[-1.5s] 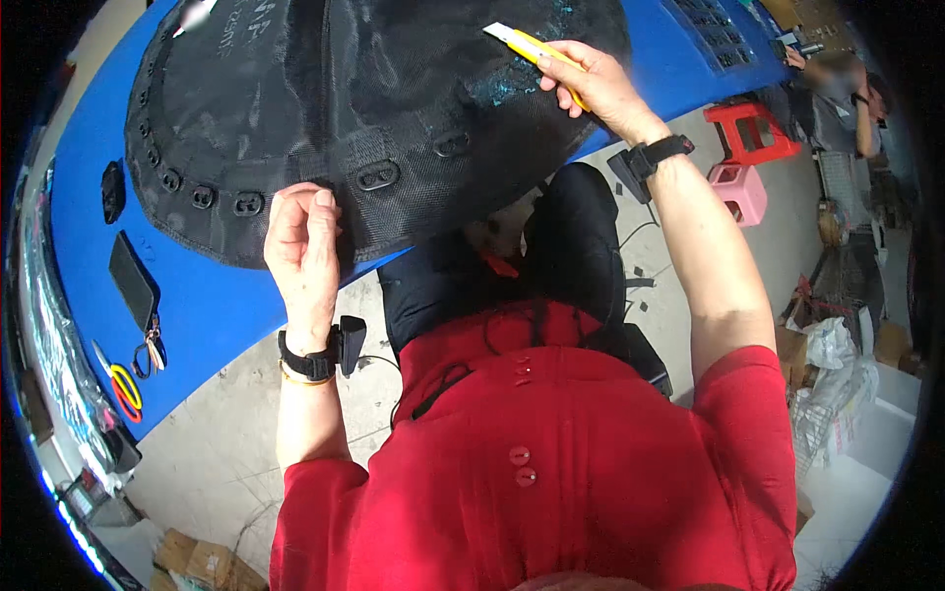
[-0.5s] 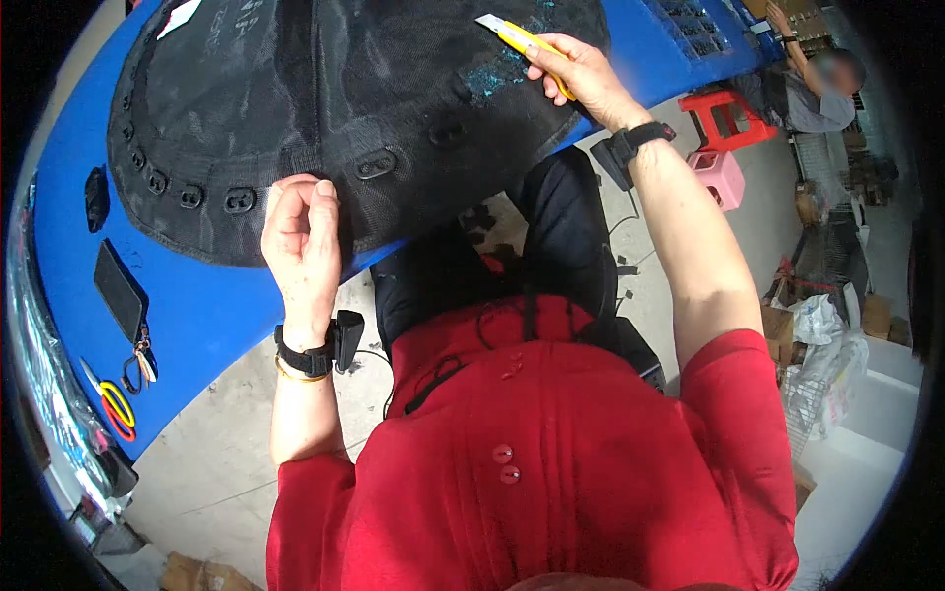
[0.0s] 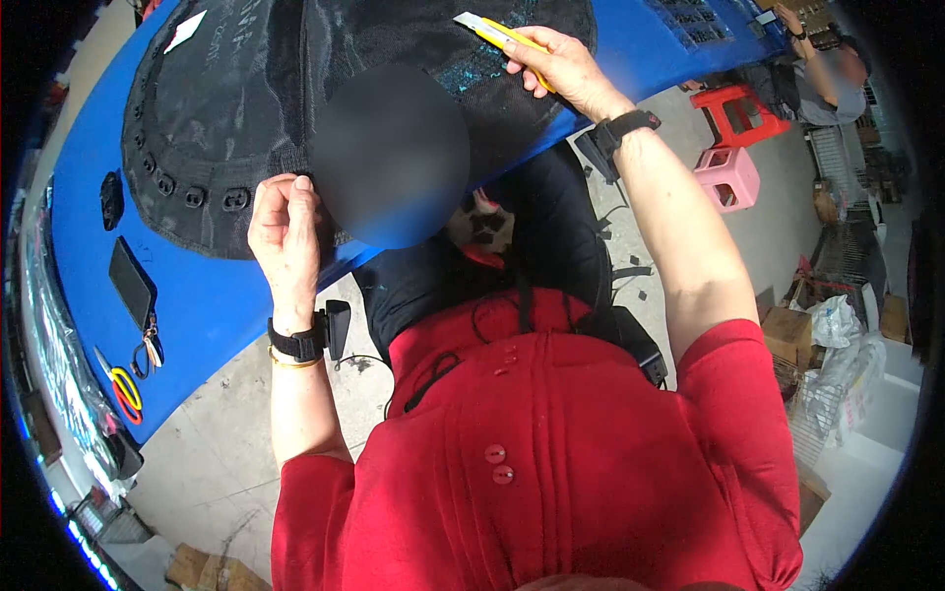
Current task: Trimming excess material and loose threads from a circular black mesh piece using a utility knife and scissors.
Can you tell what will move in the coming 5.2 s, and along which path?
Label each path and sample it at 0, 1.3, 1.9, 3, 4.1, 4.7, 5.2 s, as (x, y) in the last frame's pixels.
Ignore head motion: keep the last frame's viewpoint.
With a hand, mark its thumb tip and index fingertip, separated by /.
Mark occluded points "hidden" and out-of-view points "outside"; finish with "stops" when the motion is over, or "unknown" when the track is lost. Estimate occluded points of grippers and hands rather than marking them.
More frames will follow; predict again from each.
yellow utility knife: (511, 43) (506, 46) (503, 51) (434, 135) (423, 144) (418, 147) (432, 143)
left hand: (301, 181)/(310, 189) (319, 171)/(324, 190) (427, 181)/(421, 157) (415, 215)/(406, 172) stops
right hand: (506, 45)/(503, 35) (510, 56)/(499, 36) (514, 62)/(500, 45) (461, 141)/(425, 121) (461, 140)/(423, 128) (459, 141)/(418, 132) (474, 137)/(431, 126)

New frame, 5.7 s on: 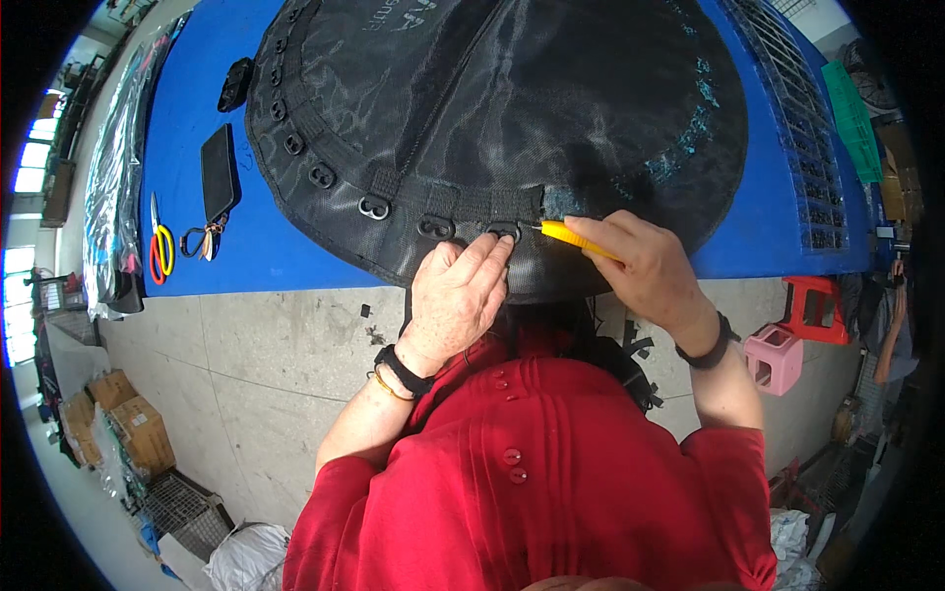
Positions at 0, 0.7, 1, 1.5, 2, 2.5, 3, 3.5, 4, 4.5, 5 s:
yellow utility knife: (570, 236) (538, 234) (540, 234) (558, 235) (563, 238) (540, 238) (537, 235) (541, 235) (562, 238) (550, 237) (539, 234)
right hand: (591, 252)/(575, 222) (567, 250)/(542, 220) (570, 249)/(548, 221) (582, 253)/(563, 224) (584, 255)/(565, 221) (571, 252)/(540, 221) (568, 248)/(539, 217) (575, 250)/(543, 218) (588, 253)/(564, 222) (578, 254)/(553, 221) (573, 250)/(542, 216)

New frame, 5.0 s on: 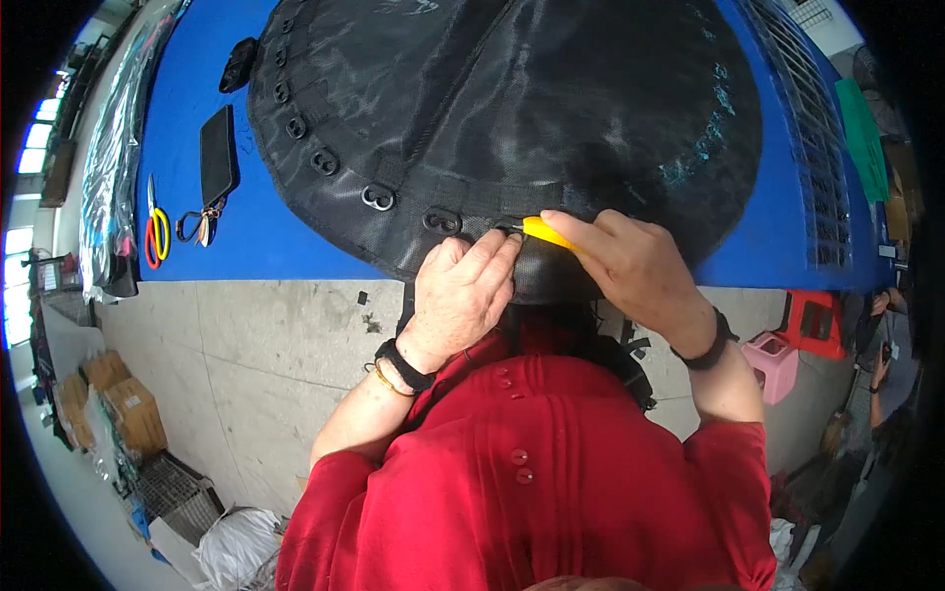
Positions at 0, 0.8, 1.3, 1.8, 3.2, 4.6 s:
yellow utility knife: (549, 233) (557, 238) (565, 239) (559, 239) (573, 241) (586, 245)
left hand: (502, 276)/(518, 241) (500, 273)/(518, 239) (502, 272)/(518, 239) (501, 274)/(517, 240) (500, 272)/(517, 239) (469, 271)/(486, 230)
right hand: (582, 251)/(554, 215) (598, 258)/(562, 224) (598, 260)/(570, 225) (590, 260)/(566, 220) (597, 259)/(578, 226) (595, 264)/(583, 222)

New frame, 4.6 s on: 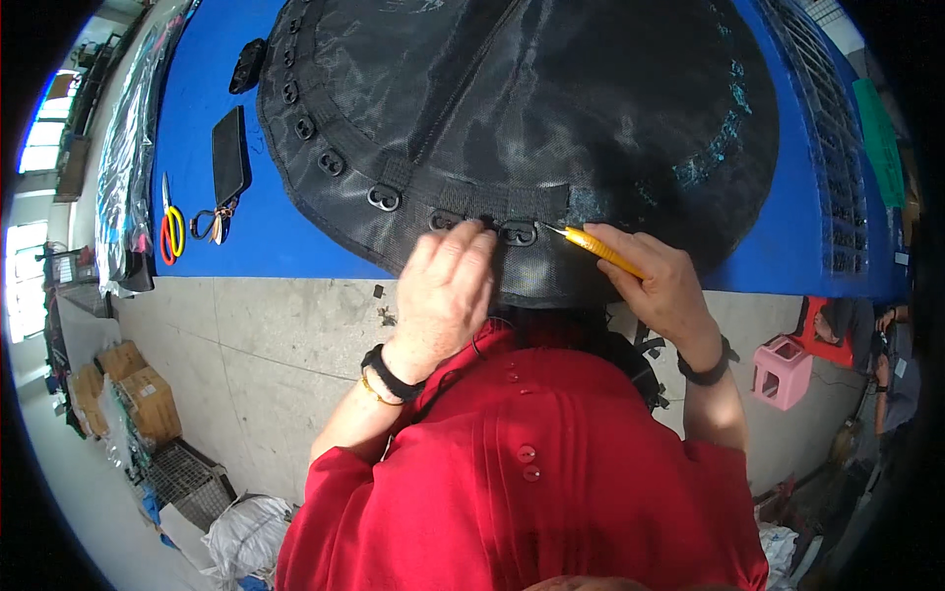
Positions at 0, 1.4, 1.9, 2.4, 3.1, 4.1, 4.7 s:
yellow utility knife: (595, 247) (670, 227) (672, 217) (679, 220) (569, 238) (559, 230) (559, 230)
left hand: (476, 272)/(492, 232) (515, 267)/(512, 240) (516, 263)/(511, 236) (516, 266)/(521, 232) (519, 283)/(527, 245) stops
right hand: (603, 266)/(592, 224) (662, 246)/(662, 206) (667, 239)/(662, 199) (672, 234)/(676, 197) (600, 260)/(561, 233) (592, 251)/(544, 226) (593, 251)/(544, 226)

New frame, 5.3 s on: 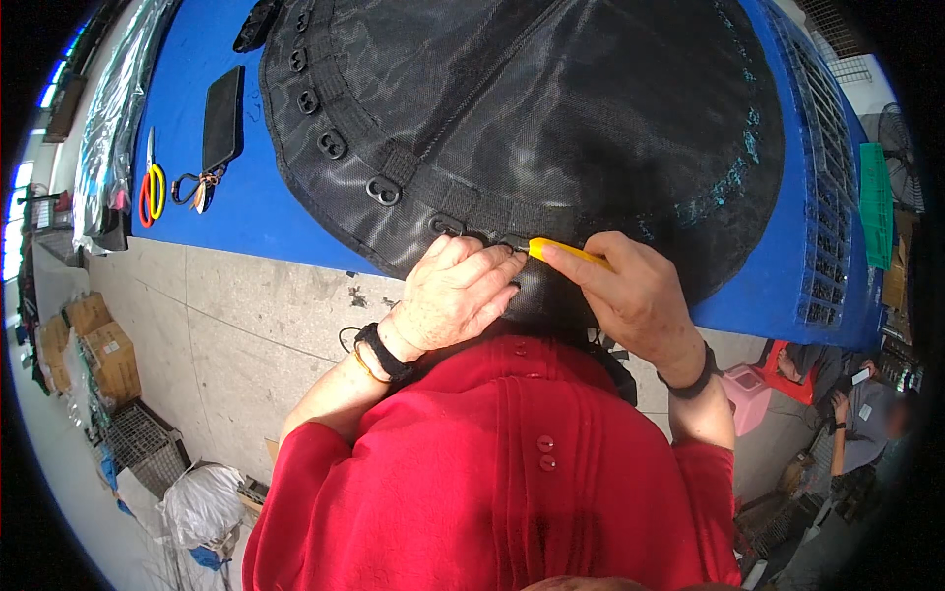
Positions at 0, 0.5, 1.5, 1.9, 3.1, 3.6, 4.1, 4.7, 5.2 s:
yellow utility knife: (560, 253) (557, 252) (558, 252) (558, 249) (576, 257) (557, 252) (564, 251) (578, 260) (559, 255)
right hand: (586, 280)/(547, 248) (586, 278)/(546, 247) (586, 278)/(548, 247) (584, 275)/(546, 244) (603, 278)/(573, 249) (586, 277)/(549, 248) (596, 273)/(560, 244) (605, 282)/(575, 253) (590, 280)/(555, 249)

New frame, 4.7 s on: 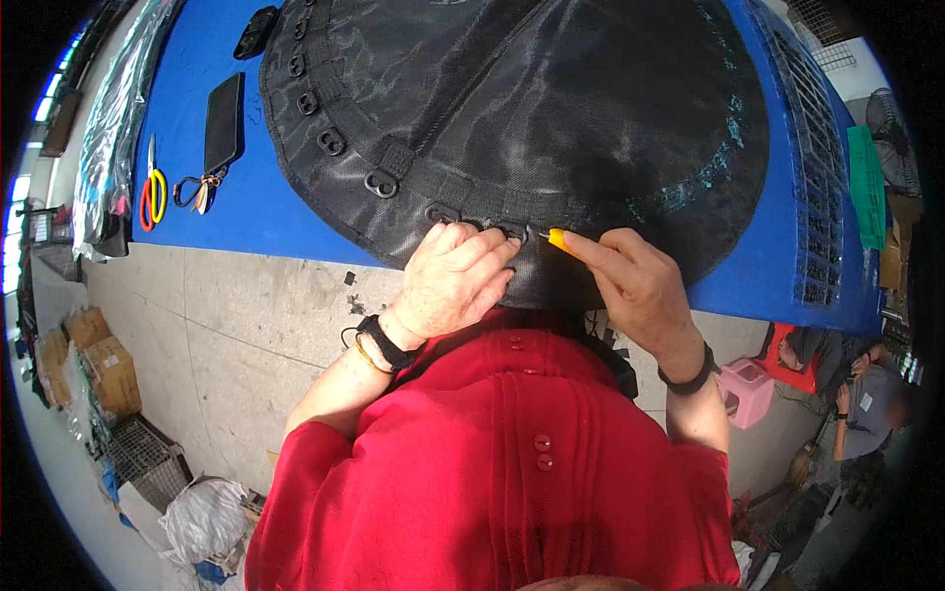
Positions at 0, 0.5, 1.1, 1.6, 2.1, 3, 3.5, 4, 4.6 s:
yellow utility knife: (571, 245) (552, 240) (549, 239) (563, 242) (569, 248) (547, 244) (544, 242) (552, 245) (570, 249)
right hand: (600, 267)/(568, 237) (585, 264)/(548, 234) (582, 259)/(543, 231) (592, 260)/(561, 232) (591, 265)/(564, 237) (579, 261)/(543, 228) (581, 258)/(541, 226) (582, 263)/(552, 227) (593, 270)/(570, 231)

